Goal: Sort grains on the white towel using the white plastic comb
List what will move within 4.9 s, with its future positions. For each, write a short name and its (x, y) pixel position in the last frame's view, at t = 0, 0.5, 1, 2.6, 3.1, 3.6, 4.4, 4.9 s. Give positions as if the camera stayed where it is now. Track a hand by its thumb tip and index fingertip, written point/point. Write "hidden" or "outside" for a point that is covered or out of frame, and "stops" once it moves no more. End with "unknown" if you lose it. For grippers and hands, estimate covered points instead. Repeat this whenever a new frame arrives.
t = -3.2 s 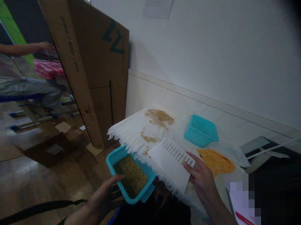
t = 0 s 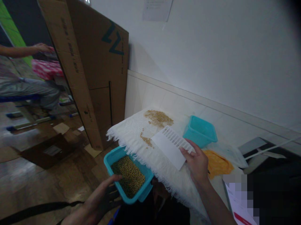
white plastic comb: (172, 146) (173, 146) (167, 144) (173, 155) (170, 156) (170, 157) (171, 153) (169, 155)
right hand: (180, 146)/(185, 140) (181, 145)/(185, 139) (175, 144)/(178, 137) (182, 155)/(185, 147) (180, 156)/(183, 147) (179, 157)/(182, 148) (180, 152)/(183, 144) (178, 155)/(181, 146)

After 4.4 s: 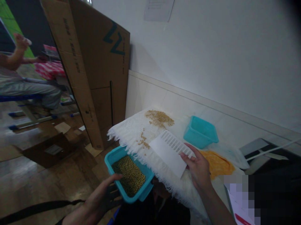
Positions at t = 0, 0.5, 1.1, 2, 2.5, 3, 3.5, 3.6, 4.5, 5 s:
white plastic comb: (171, 153) (170, 155) (164, 160) (166, 153) (159, 156) (162, 146) (158, 144) (157, 144) (152, 147) (166, 146)
teal plastic tub with beans: (129, 174) (129, 174) (129, 174) (128, 173) (126, 171) stops
left hand: (119, 175)/(124, 179) (120, 176)/(123, 180) (120, 175)/(123, 178) (119, 175)/(122, 179) (119, 171)/(121, 176) (118, 172)/(121, 176) (118, 171)/(119, 175) (118, 171)/(119, 176) (114, 171)/(117, 172) (117, 172)/(117, 174)
right hand: (180, 152)/(184, 144) (179, 155)/(182, 146) (175, 158)/(178, 149) (174, 151)/(178, 144) (170, 154)/(173, 145) (169, 146)/(174, 139) (164, 143)/(169, 136) (164, 143)/(169, 136) (158, 146)/(163, 138) (173, 144)/(178, 138)

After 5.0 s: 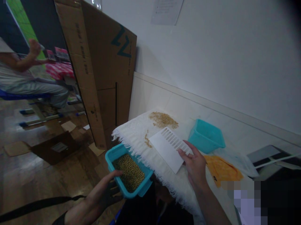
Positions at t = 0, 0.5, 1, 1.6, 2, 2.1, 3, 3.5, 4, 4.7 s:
white plastic comb: (170, 149) (173, 152) (172, 154) (171, 154) (168, 157) (167, 157) (169, 152) (168, 152) (167, 153) (165, 155)
right hand: (178, 148)/(183, 141) (181, 153)/(186, 145) (180, 153)/(185, 146) (179, 154)/(183, 146) (177, 156)/(181, 148) (176, 156)/(180, 148) (177, 151)/(182, 144) (176, 151)/(181, 144) (175, 152)/(180, 144) (173, 154)/(178, 146)

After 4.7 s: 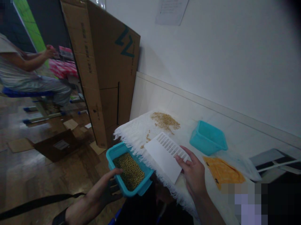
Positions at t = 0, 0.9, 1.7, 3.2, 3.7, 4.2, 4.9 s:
white plastic comb: (167, 156) (170, 149) (171, 148) (161, 152) (167, 157) (171, 155) (155, 152)
right hand: (175, 155)/(179, 147) (177, 148)/(182, 142) (178, 147)/(182, 141) (167, 153)/(175, 148) (174, 156)/(181, 151) (179, 156)/(184, 149) (162, 158)/(161, 150)

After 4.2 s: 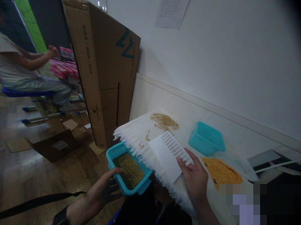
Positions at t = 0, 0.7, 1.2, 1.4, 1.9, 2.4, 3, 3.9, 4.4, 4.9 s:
white plastic comb: (170, 155) (155, 153) (164, 146) (163, 147) (162, 148) (159, 147) (155, 145) (151, 150) (158, 141) (158, 142)
left hand: (121, 170)/(124, 172) (117, 172)/(121, 171) (120, 169)/(123, 171) (121, 169)/(122, 172) (120, 169)/(123, 172) (116, 171)/(121, 171) (115, 170)/(120, 169) (115, 169)/(119, 169) (117, 167)/(121, 169) unknown
right hand: (178, 156)/(184, 150) (162, 158)/(160, 151) (172, 149)/(172, 143) (171, 150)/(173, 144) (170, 151)/(170, 145) (167, 152)/(167, 145) (164, 150)/(163, 143) (162, 155)/(159, 149) (167, 148)/(166, 142) (166, 147)/(164, 141)

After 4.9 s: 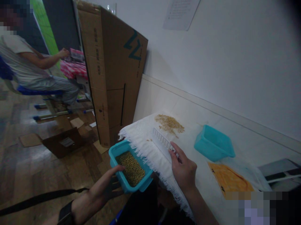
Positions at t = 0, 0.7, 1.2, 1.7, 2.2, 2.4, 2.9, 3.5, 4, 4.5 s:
white plastic comb: (164, 144) (159, 145) (153, 152) (168, 134) (162, 135) (161, 138) (159, 141) (159, 147) (157, 148) (155, 146)
right hand: (173, 150)/(171, 144) (168, 151)/(165, 145) (164, 159)/(158, 153) (176, 138)/(176, 131) (170, 138)/(168, 130) (169, 141)/(167, 134) (168, 146)/(165, 140) (169, 154)/(166, 148) (166, 155)/(163, 148) (165, 155)/(161, 148)

